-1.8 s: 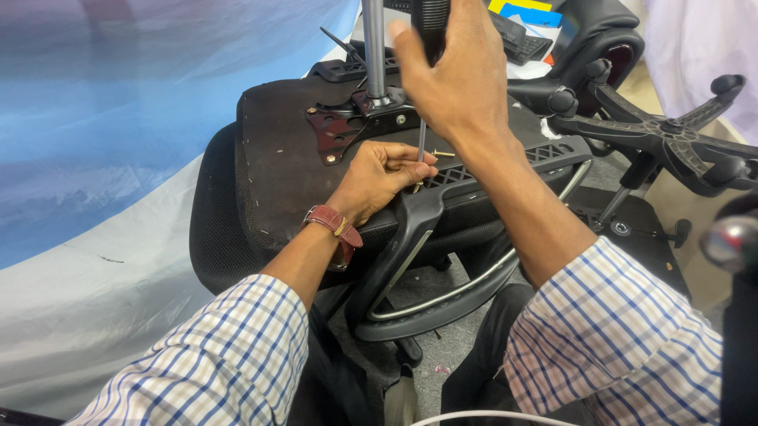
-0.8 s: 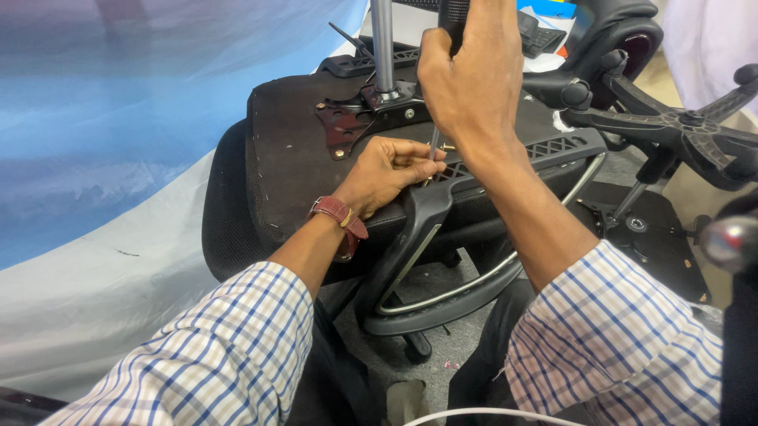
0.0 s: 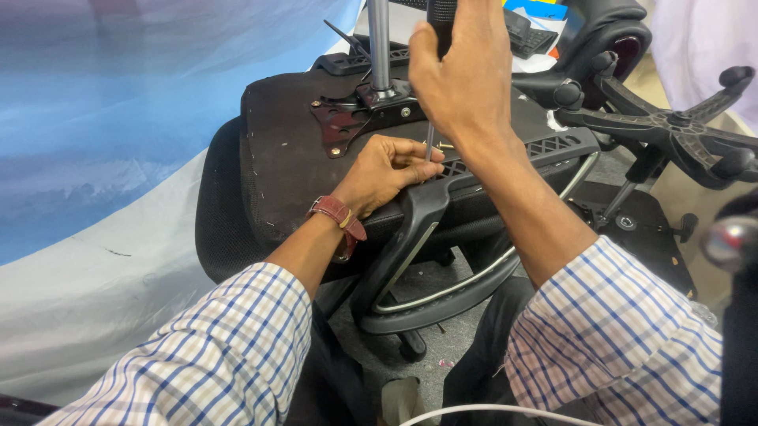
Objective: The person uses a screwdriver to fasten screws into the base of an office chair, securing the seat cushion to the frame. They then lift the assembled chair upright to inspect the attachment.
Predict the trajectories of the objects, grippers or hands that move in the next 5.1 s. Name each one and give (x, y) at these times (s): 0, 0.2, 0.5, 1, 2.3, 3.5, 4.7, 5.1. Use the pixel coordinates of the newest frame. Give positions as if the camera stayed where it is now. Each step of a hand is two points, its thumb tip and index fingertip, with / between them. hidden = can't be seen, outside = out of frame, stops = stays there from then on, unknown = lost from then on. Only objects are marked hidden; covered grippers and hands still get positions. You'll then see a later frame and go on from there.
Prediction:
left hand: (438, 169)/(443, 156) (436, 173)/(432, 161) (439, 174)/(432, 158) (436, 171)/(427, 159) (439, 171)/(437, 153) stops
right hand: (423, 35)/outside (407, 34)/outside (403, 38)/outside (396, 45)/outside (415, 32)/outside (410, 24)/outside (399, 35)/outside (393, 37)/outside

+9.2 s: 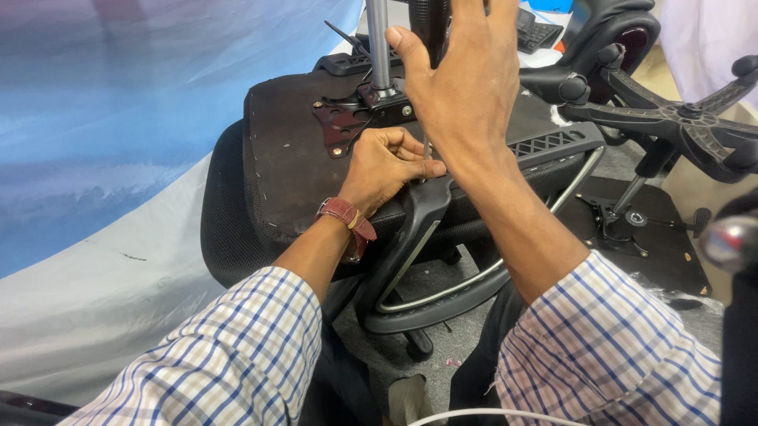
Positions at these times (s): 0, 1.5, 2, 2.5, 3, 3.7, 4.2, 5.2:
black-handled screwdriver: (429, 33) (431, 35) (392, 46) (379, 61) (412, 50) (465, 28) (500, 58) (495, 115)
black office chair with armrests: (346, 163) (346, 163) (346, 163) (346, 163) (346, 163) (346, 163) (346, 163) (362, 163)
left hand: (439, 170)/(424, 158) (439, 165)/(438, 152) (439, 171)/(422, 162) (440, 167)/(424, 169) (430, 176)/(434, 141) (427, 143)/(430, 127) (421, 159)/(421, 110) (455, 222)/(441, 133)
right hand: (403, 35)/outside (394, 37)/outside (394, 44)/(414, 9) (406, 64)/(420, 10) (410, 73)/(426, 0) (456, 40)/outside (476, 75)/(522, 41) (462, 117)/(502, 105)

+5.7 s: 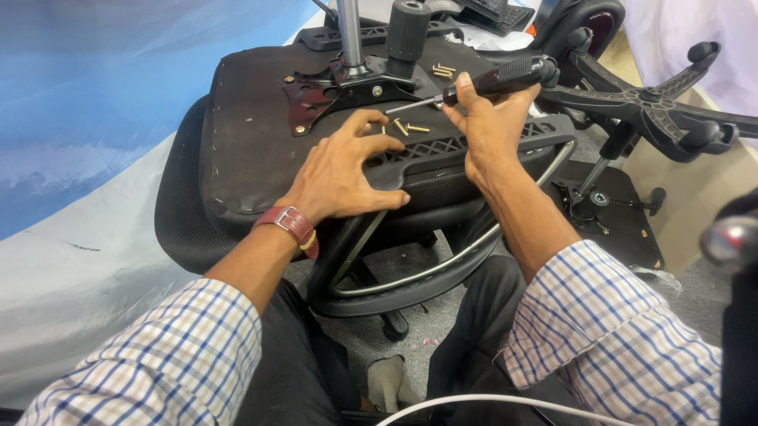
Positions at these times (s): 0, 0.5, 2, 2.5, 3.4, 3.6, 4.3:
black-handled screwdriver: (483, 85) (495, 94) (437, 114) (430, 110) (427, 104) (423, 103) (430, 102)
black office chair with armrests: (329, 133) (359, 138) (330, 129) (337, 124) (327, 150) (324, 151) (317, 160)
left hand: (403, 202)/(397, 150) (348, 201)/(354, 158) (266, 141)/(258, 123) (353, 156)/(270, 129) (263, 170)/(233, 124) (247, 167)/(226, 121) (295, 140)/(290, 130)
right hand: (460, 81)/(511, 66) (468, 88)/(516, 71) (415, 109)/(435, 95) (405, 109)/(425, 99) (408, 97)/(447, 86) (408, 94)/(449, 83) (415, 89)/(445, 81)

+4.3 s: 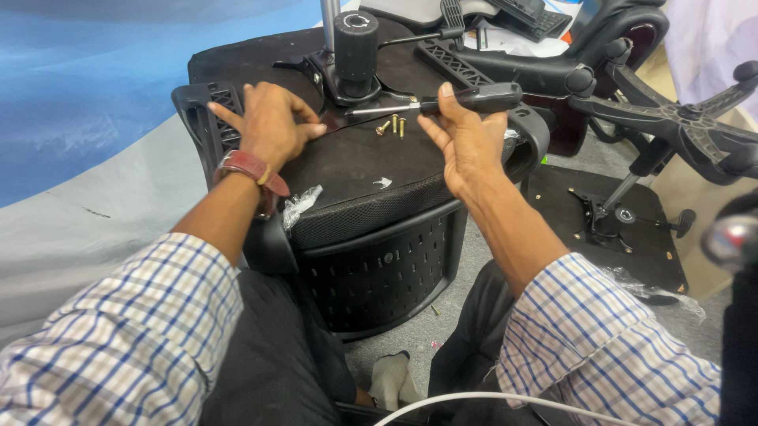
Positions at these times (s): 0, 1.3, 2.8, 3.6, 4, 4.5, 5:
black-handled screwdriver: (459, 102) (450, 111) (410, 128) stops
brass screw: hidden (267, 101) (279, 112) (279, 139) (254, 116) (268, 112) (277, 105)
bunch of brass screws: (392, 125) (392, 125) (365, 138) (274, 142) (252, 135) (250, 124) (251, 107)
left hand: (322, 133)/(317, 124) (275, 127)/(269, 105) (277, 117)/(279, 114) (280, 154)/(284, 124) (260, 154)/(253, 115) (255, 119)/(266, 97) (252, 122)/(241, 108)
right hand: (443, 89)/(473, 84) (415, 116)/(427, 109) (361, 152)/(366, 121) (295, 159)/(297, 125) (278, 151)/(285, 131) (272, 131)/(278, 120) (274, 137)/(267, 125)

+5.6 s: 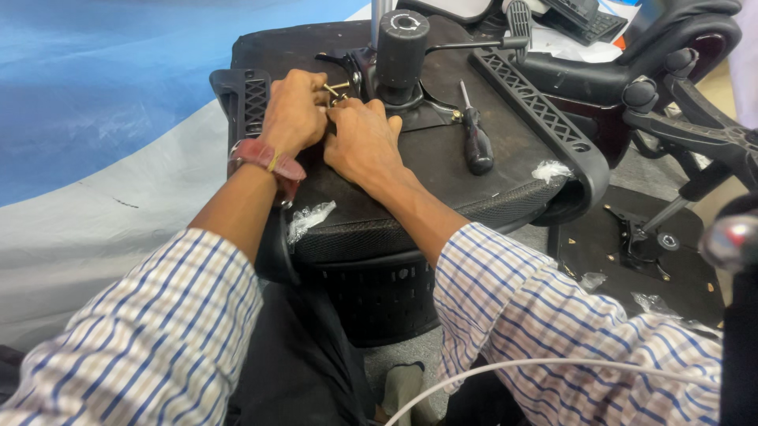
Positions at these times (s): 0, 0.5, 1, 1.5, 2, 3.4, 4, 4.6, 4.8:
black-handled screwdriver: (474, 136) (468, 117) (463, 102) (463, 103) (459, 104) (486, 110) (523, 112) (528, 118) (527, 117)
black office chair with armrests: (405, 154) (396, 146) (398, 143) (397, 140) (392, 126) (396, 127) (392, 129) stops
bunch of brass screws: (339, 97) (356, 93) stops
left hand: (322, 98)/(324, 80) (427, 190)/(390, 156) (394, 238)/(403, 147) (392, 228)/(407, 144) (379, 207)/(396, 123) (395, 189)/(372, 114) (358, 178)/(269, 113) (342, 178)/(266, 137) (337, 177)/(265, 138)
right hand: (331, 135)/(330, 121) (412, 126)/(415, 97) (440, 131)/(441, 117) (444, 131)/(445, 116) (447, 129)/(444, 117) (459, 133)/(490, 125) (473, 159)/(526, 120) (465, 162)/(529, 130) (467, 159)/(526, 130)

